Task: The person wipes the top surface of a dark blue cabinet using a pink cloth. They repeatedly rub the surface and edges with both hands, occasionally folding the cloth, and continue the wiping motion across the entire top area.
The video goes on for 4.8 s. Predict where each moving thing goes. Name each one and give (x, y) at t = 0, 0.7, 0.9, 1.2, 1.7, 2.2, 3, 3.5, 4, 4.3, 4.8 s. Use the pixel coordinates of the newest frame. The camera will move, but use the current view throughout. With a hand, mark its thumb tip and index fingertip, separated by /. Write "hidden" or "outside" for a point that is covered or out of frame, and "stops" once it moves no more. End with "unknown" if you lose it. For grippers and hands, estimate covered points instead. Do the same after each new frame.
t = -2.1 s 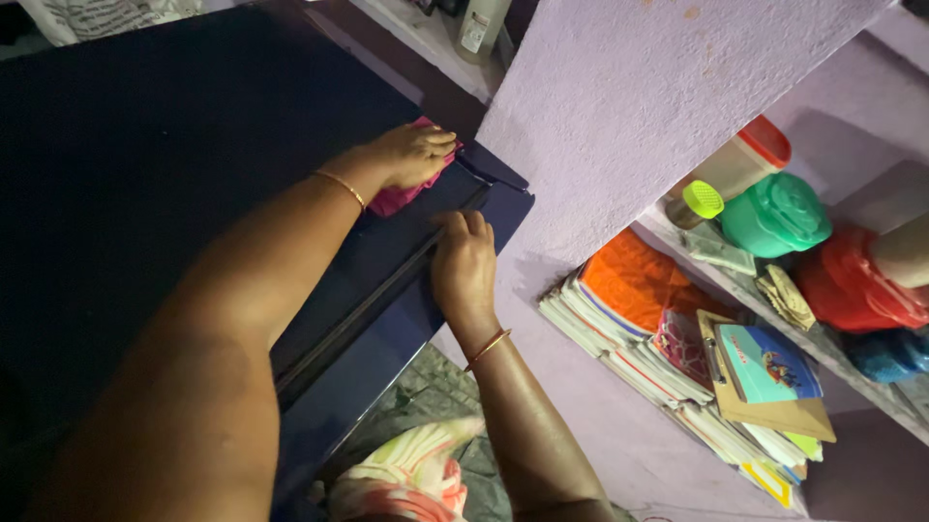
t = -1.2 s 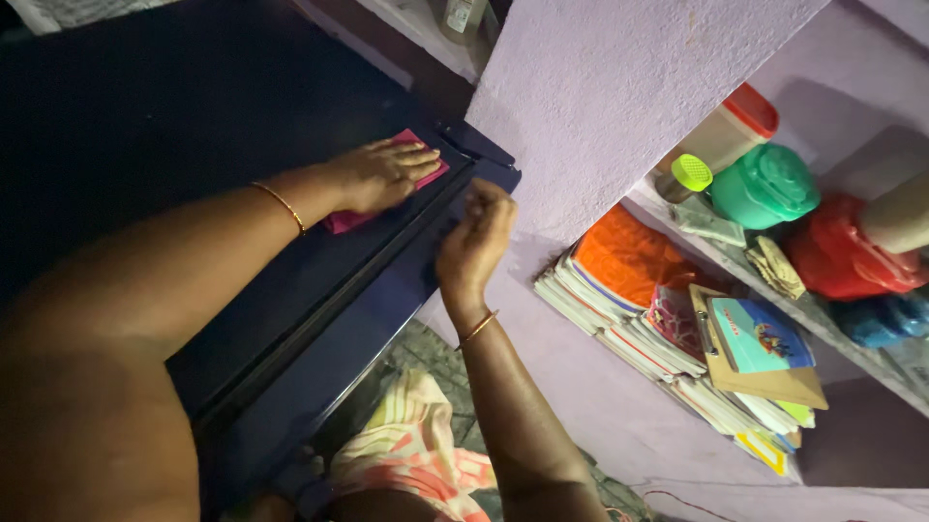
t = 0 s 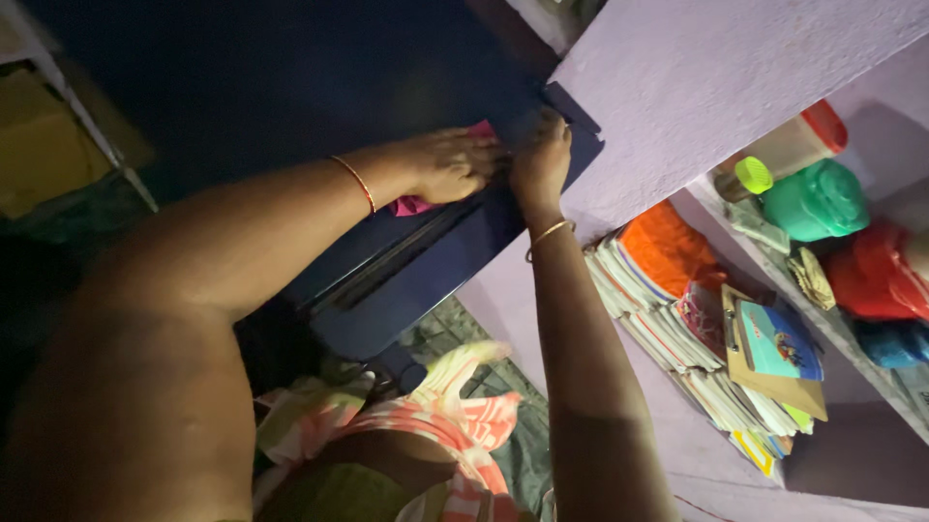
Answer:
pink cloth: (443, 171) (412, 179) (398, 187) (374, 207) (335, 239) (293, 211) (329, 98) (295, 30) outside (137, 3) (219, 69)
left hand: (480, 183)/(495, 172) (449, 196)/(474, 176) (438, 206)/(460, 187) (415, 224)/(439, 208) (363, 259)/(391, 243) (325, 216)/(331, 173) (365, 104)/(370, 69) (337, 18)/outside outside outside (232, 27)/outside
right hand: (534, 134)/(543, 108) (540, 117)/(550, 82) (545, 120)/(549, 89) (547, 117)/(548, 96) (551, 115)/(550, 90) (545, 116)/(545, 99) (538, 114)/(532, 105) (540, 114)/(533, 105) (542, 112)/(533, 105) (543, 113)/(536, 105) (554, 101)/(549, 102)

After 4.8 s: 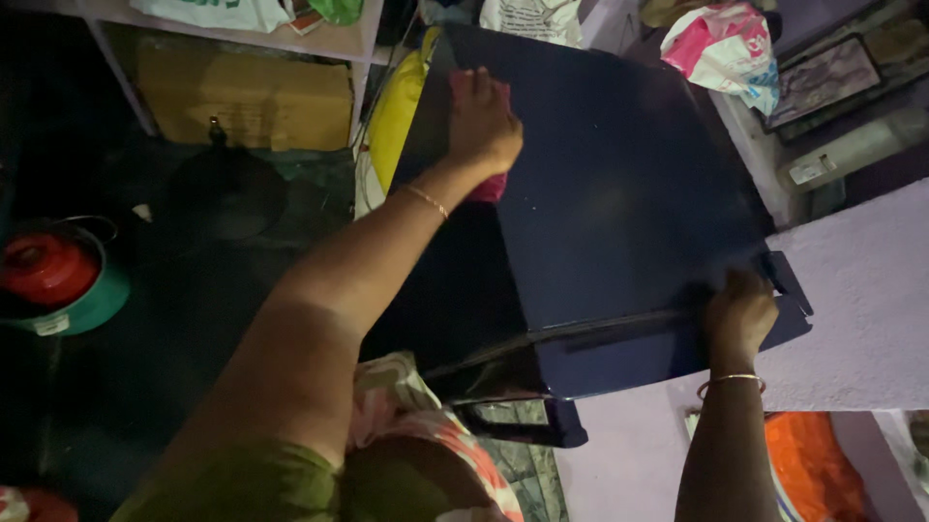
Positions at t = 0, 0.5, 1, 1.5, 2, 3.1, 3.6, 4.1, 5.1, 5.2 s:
pink cloth: (483, 138) (510, 265) (519, 301) (503, 227) (470, 122) (456, 178) (504, 290) (520, 315) (557, 254) (588, 242)
left hand: (512, 116)/(489, 76) (523, 271)/(542, 242) (527, 338)/(549, 306) (503, 245)/(528, 228) (475, 117)/(491, 119) (453, 162)/(438, 132) (512, 297)/(504, 248) (528, 343)/(550, 295) (594, 180)/(592, 161) (595, 191)/(595, 162)
right hand: (736, 278)/(728, 276) (693, 273)/(704, 278) (564, 260)/(562, 231) (576, 265)/(585, 224) (574, 264)/(584, 222) (574, 264)/(579, 234) (577, 273)/(576, 242) (571, 267)/(580, 238) (553, 257)/(593, 231) (580, 243)/(614, 222)

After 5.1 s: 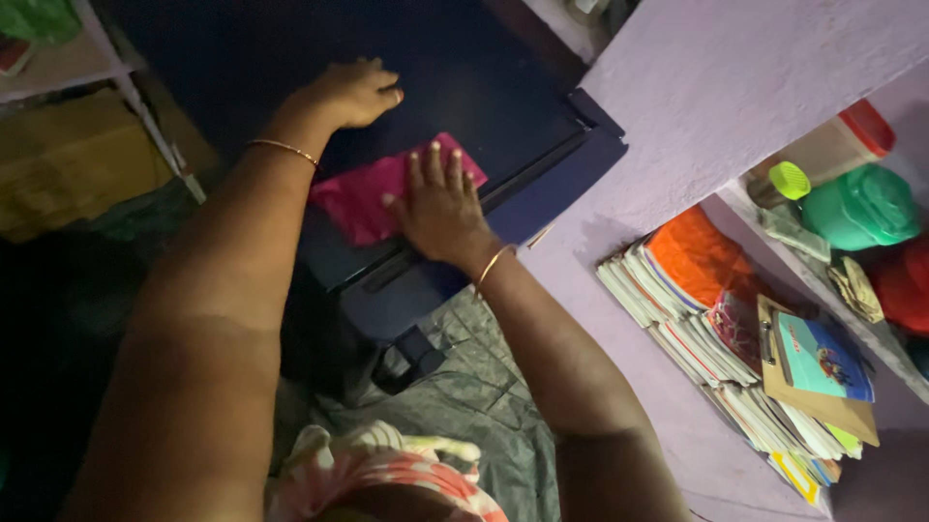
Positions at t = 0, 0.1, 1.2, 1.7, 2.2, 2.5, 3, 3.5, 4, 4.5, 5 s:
pink cloth: (392, 191) (422, 162) (437, 112) (472, 79) (307, 42) (296, 6) outside (448, 37) (489, 84) (501, 120) (511, 132)
left hand: (400, 95)/(392, 74) (406, 107)/(395, 75) (414, 101)/(397, 72) (383, 36)/(363, 30) outside outside (334, 60)/(287, 25) (333, 74)/(285, 32) (336, 68)/(290, 24) (341, 60)/(299, 18) (340, 59)/(300, 16)
right hand: (386, 197)/(417, 151) (412, 168)/(439, 128) (419, 135)/(413, 104) (461, 90)/(466, 68) (316, 75)/(312, 12) (309, 37)/outside outside (434, 34)/(457, 14) (477, 79)/(502, 62) (493, 134)/(495, 109) (503, 129)/(531, 111)

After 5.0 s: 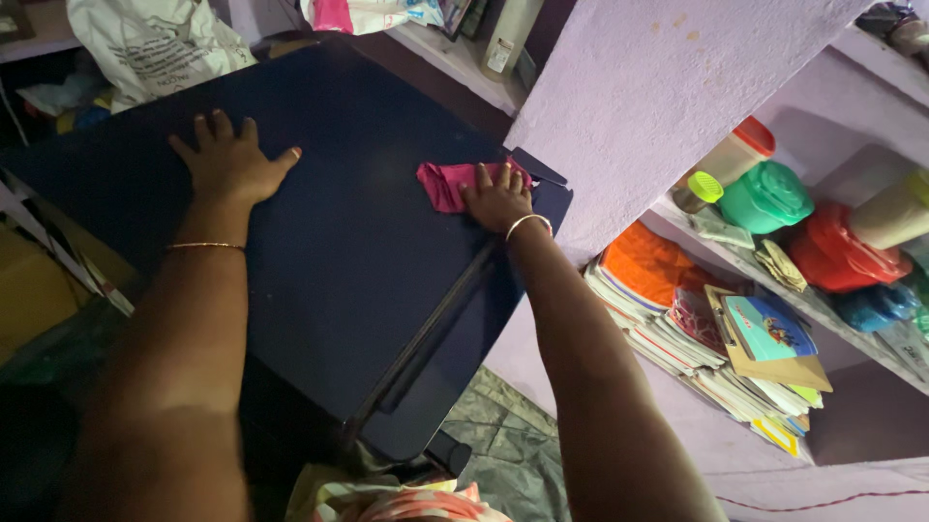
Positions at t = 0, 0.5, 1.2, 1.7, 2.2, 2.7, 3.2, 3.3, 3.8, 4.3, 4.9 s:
pink cloth: (469, 186) (470, 183) (438, 222) (381, 287) (431, 308) (512, 208) (539, 181) (537, 181) (543, 178) (535, 183) (508, 217)
left hand: (294, 153)/(244, 118) (294, 151)/(245, 118) (291, 151)/(241, 119) (283, 145)/(242, 112) (408, 186)/(373, 152) (472, 205)/(458, 165) (471, 207)/(459, 169) (471, 209)/(459, 171) (473, 192)/(462, 155) stops
right hand: (462, 186)/(482, 162) (460, 184)/(493, 168) (430, 226)/(461, 198) (386, 297)/(386, 251) (405, 353)/(412, 305) (474, 227)/(484, 208) (495, 175)/(528, 163) (494, 176)/(528, 164) (500, 166)/(521, 161) (489, 184)/(512, 171) (462, 238)/(481, 215)

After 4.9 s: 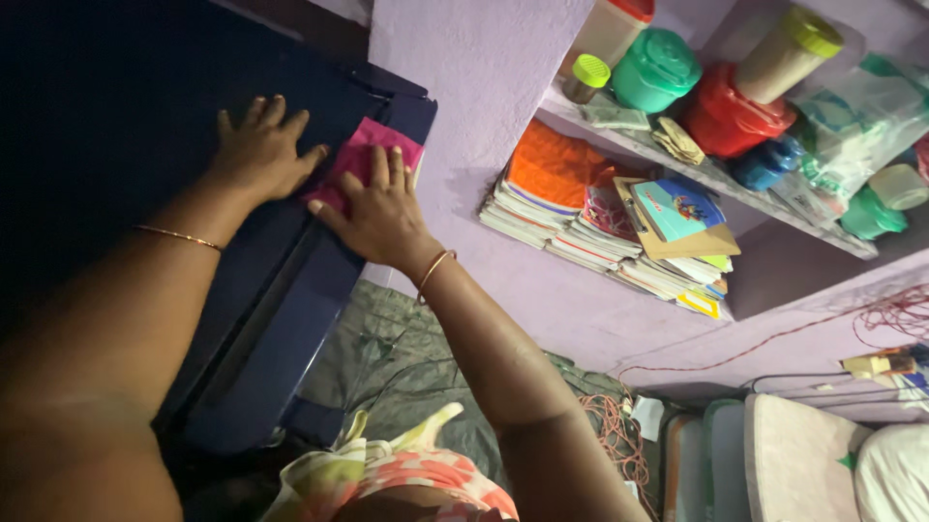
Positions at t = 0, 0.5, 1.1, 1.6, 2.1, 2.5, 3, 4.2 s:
pink cloth: (364, 170) (325, 221) (251, 333) (269, 365) (342, 294) (321, 340) (341, 298) (427, 113)
left hand: (323, 152)/(301, 108) (324, 145)/(298, 104) (345, 204)/(318, 163) (354, 242)/(337, 188) (359, 237)/(349, 188) (356, 233)/(349, 186) (351, 234)/(351, 190) (346, 244)/(343, 204)
right hand: (312, 209)/(335, 175) (278, 274)/(305, 228) (219, 425)/(238, 352) (259, 453)/(250, 379) (306, 338)/(343, 278) (287, 400)/(341, 317) (308, 345)/(354, 279) (403, 143)/(394, 117)

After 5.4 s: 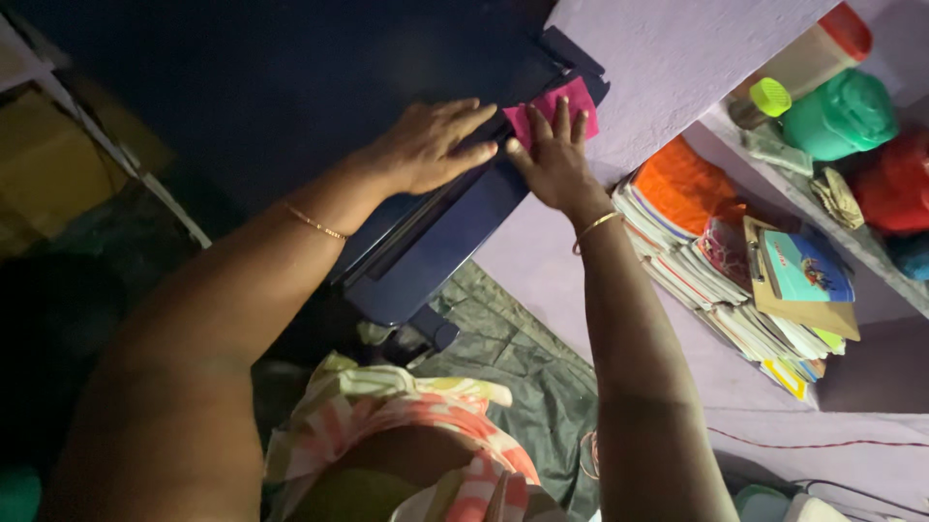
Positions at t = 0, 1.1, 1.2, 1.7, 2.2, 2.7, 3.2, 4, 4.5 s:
pink cloth: (553, 117) (397, 272) (402, 275) (450, 296) (464, 305) (480, 290) (466, 291) (444, 320) (477, 287)
left hand: (490, 154)/(489, 108) (502, 187)/(490, 131) (501, 195)/(491, 132) (504, 232)/(524, 172) (517, 242)/(532, 203) (521, 240)/(532, 201) (520, 241)/(531, 202) (507, 239)/(527, 201) (511, 242)/(528, 199)
right hand: (507, 144)/(534, 106) (379, 357)/(360, 292) (390, 345)/(366, 298) (439, 344)/(439, 301) (443, 342)/(442, 303) (455, 317)/(472, 274) (472, 285)/(468, 281) (471, 299)/(477, 280) (438, 320)/(445, 307)

